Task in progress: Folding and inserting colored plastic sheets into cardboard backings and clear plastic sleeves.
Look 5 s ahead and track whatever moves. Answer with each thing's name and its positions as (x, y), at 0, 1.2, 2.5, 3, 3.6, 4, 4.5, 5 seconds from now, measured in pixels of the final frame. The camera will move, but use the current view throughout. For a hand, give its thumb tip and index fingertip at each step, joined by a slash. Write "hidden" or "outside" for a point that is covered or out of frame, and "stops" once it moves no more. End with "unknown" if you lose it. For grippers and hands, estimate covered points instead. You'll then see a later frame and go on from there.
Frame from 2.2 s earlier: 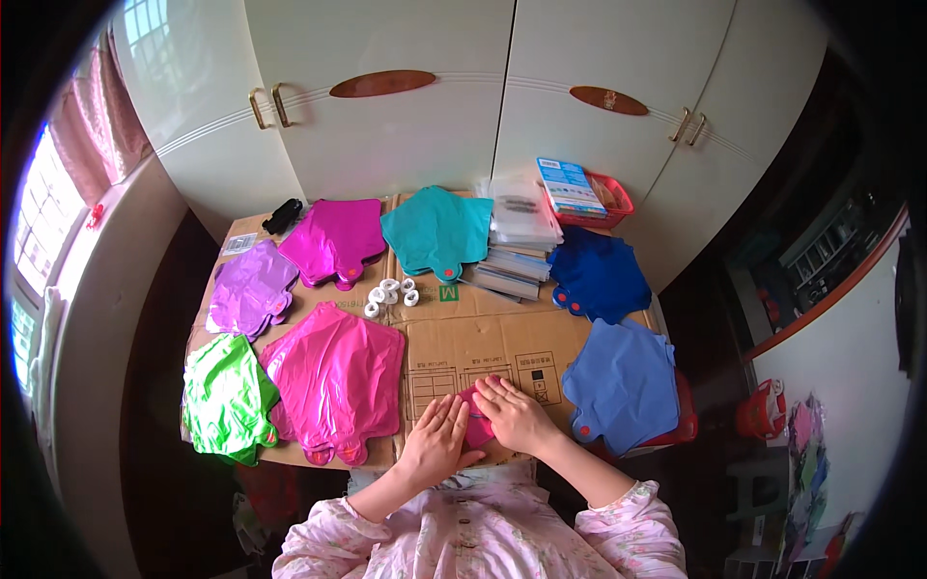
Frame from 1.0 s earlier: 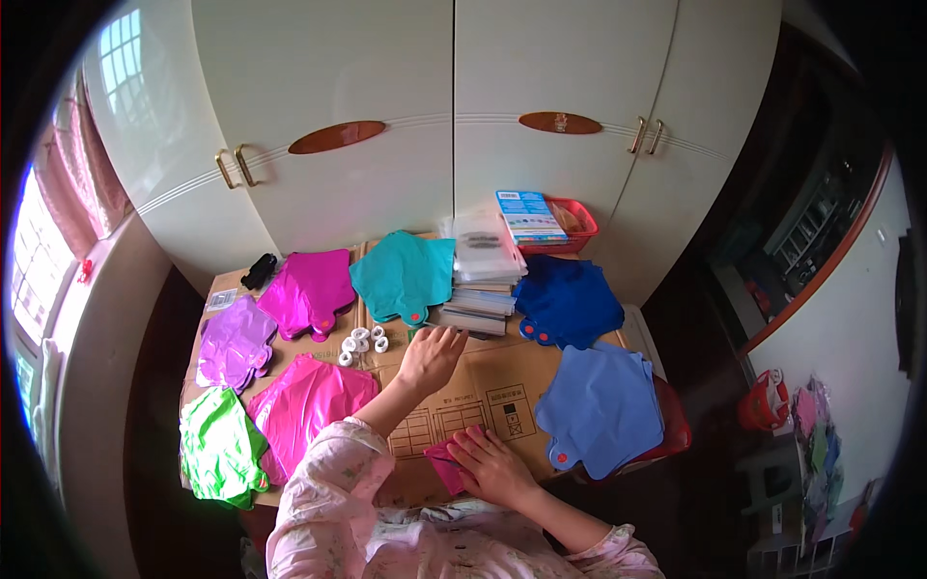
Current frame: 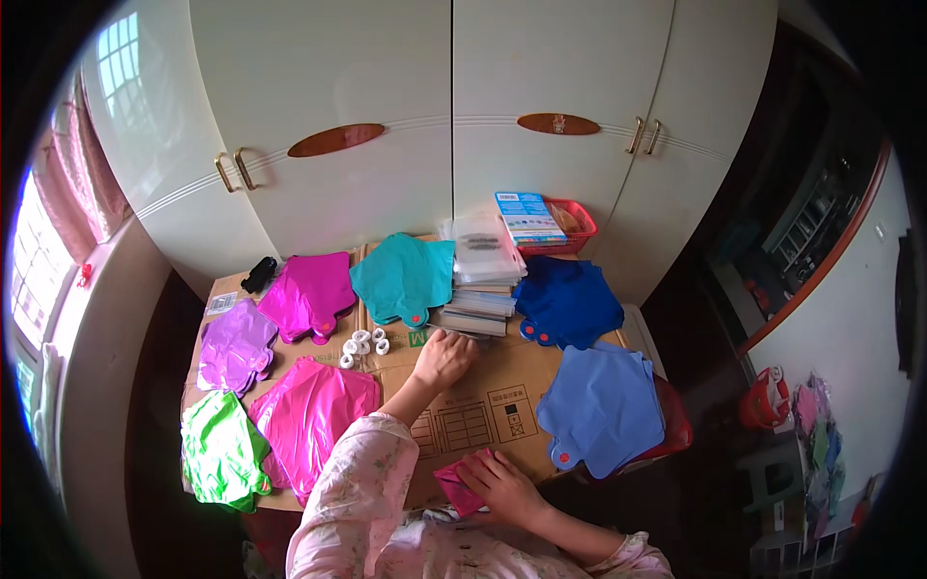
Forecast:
folded magenta foil sheet: (465, 483) (441, 431) (438, 434) stops
cardboard backing with blue strip: (463, 337) (444, 428) (440, 429) stops
small white ribbon roll: (382, 347) (382, 347) (382, 347) (382, 347) (382, 347) (388, 356) (430, 400) (432, 403)
left hand: (466, 351)/(465, 349) (417, 489)/(416, 475) (448, 500)/(442, 459) (448, 503)/(444, 459) (462, 509)/(458, 458) stops
right hand: (472, 514)/(461, 467) (445, 427)/(441, 410) (462, 441)/(433, 414) (463, 441)/(433, 416) (418, 387)/(407, 368) (397, 358)/(400, 356) (447, 413)/(450, 400) (438, 420)/(437, 391)

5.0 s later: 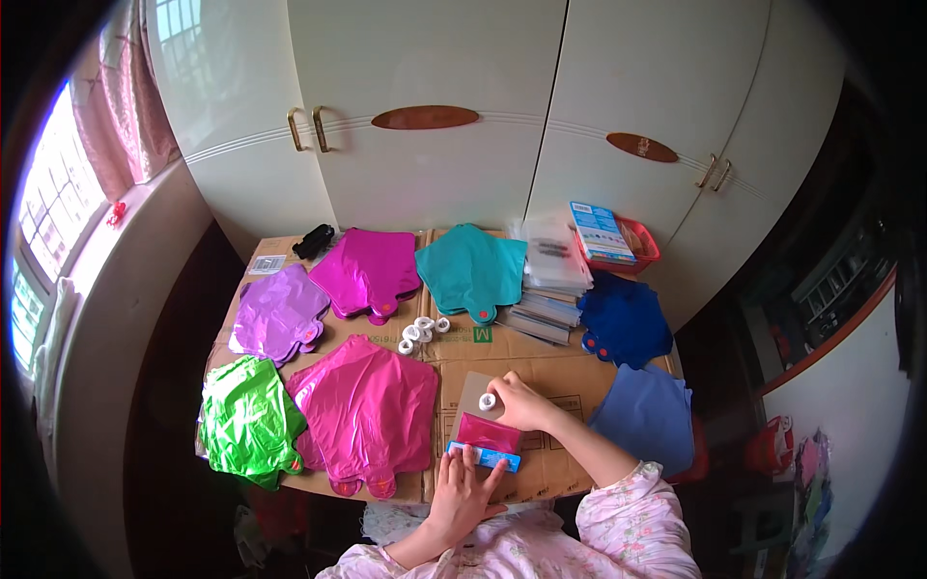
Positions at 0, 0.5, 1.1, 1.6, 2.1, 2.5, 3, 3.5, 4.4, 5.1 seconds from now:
folded magenta foil sheet: (488, 433) (487, 434) (489, 431) (488, 435) (486, 435) (491, 430) (490, 430) (493, 431) (487, 436) (473, 455)
cardboard backing with blue strip: (488, 423) (489, 422) (489, 421) (488, 427) (490, 425) (490, 419) (490, 418) (493, 419) (486, 423) (475, 442)
clear plastic sleeve: hidden hidden hidden hidden hidden (555, 254) (546, 251) (552, 253) (539, 349) (544, 368)
left hand: (503, 507)/(506, 459) (502, 507)/(506, 460) (500, 494)/(506, 458) (483, 475)/(501, 459) (485, 475)/(496, 459) (483, 476)/(497, 459) (482, 480)/(496, 460) (487, 470)/(498, 447) (481, 471)/(489, 453) (465, 489)/(478, 473)
right hand: (488, 418)/(491, 389) (485, 425)/(485, 417) (485, 420)/(502, 422) (457, 404)/(441, 385) (459, 407)/(444, 389) (503, 314)/(492, 304) (555, 280)/(553, 280) (565, 268)/(568, 268) (525, 421)/(529, 413) (533, 412)/(533, 407)

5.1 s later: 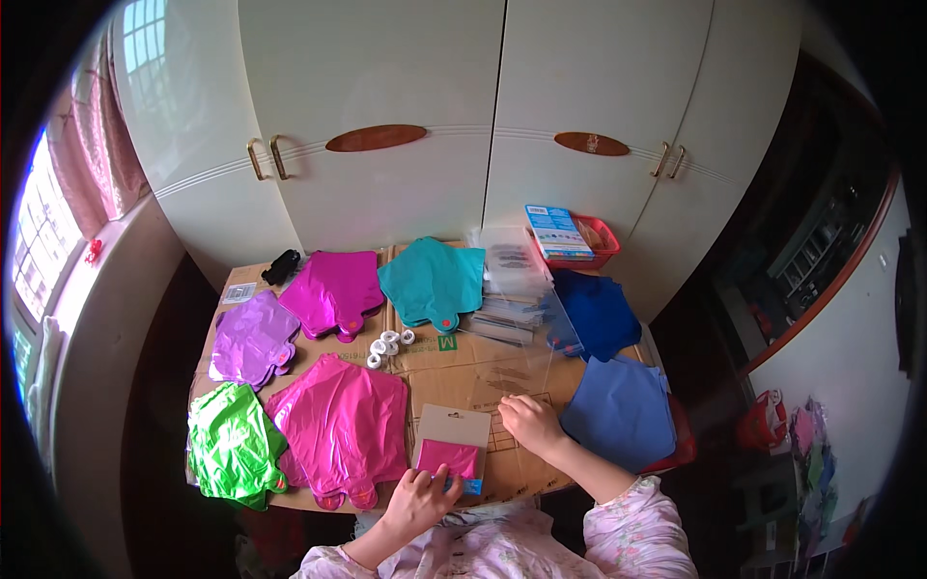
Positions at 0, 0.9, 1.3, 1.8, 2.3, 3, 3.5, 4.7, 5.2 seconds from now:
folded magenta foil sheet: (448, 459) (456, 446) (460, 436) (469, 430) (464, 421) (465, 417) (461, 414) (446, 407) (443, 415)
cardboard backing with blue strip: (450, 447) (460, 435) (466, 424) (472, 420) (467, 409) (465, 401) (460, 397) (445, 393) (444, 401)
clear plastic sleeve: (510, 369) (473, 404) (472, 408) (474, 411) (466, 407) (463, 397) (457, 395) (441, 391) (443, 396)
left hand: (446, 494)/(456, 478) (454, 483)/(467, 465) (461, 471)/(472, 454) (462, 468)/(476, 444) (460, 463)/(473, 436) (426, 447)/(432, 437) (420, 440)/(424, 446) (426, 443)/(412, 444) (438, 448)/(426, 434)
right hand: (506, 414)/(505, 409) (471, 430)/(467, 425) (479, 423)/(475, 419) (522, 407)/(526, 389) (487, 449)/(473, 436) (495, 446)/(479, 440) (489, 445)/(480, 440) (472, 443)/(482, 422) (459, 460)/(468, 441)

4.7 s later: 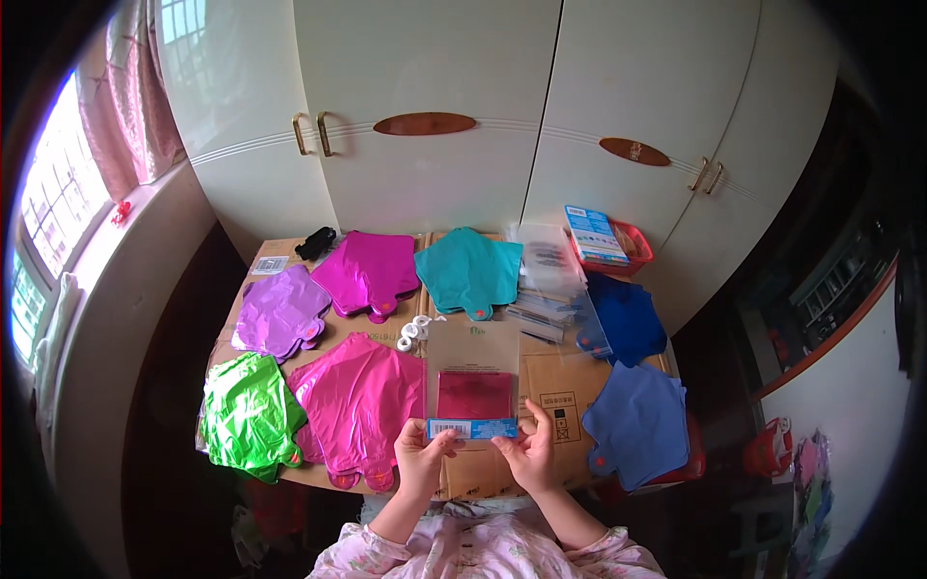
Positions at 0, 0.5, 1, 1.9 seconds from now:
folded magenta foil sheet: (475, 395) (469, 404) (453, 441) (456, 445)
cardboard backing with blue strip: (475, 381) (473, 389) (462, 433) (465, 437)
clear plastic sleeve: (475, 378) (474, 383) (469, 429) (469, 433)
left hand: (450, 429)/(436, 429) (461, 436)/(450, 421) (429, 460)/(429, 452) (430, 465)/(427, 451)
right hand: (497, 433)/(509, 414) (480, 450)/(492, 432) (529, 405)/(520, 401) (518, 421)/(509, 405)

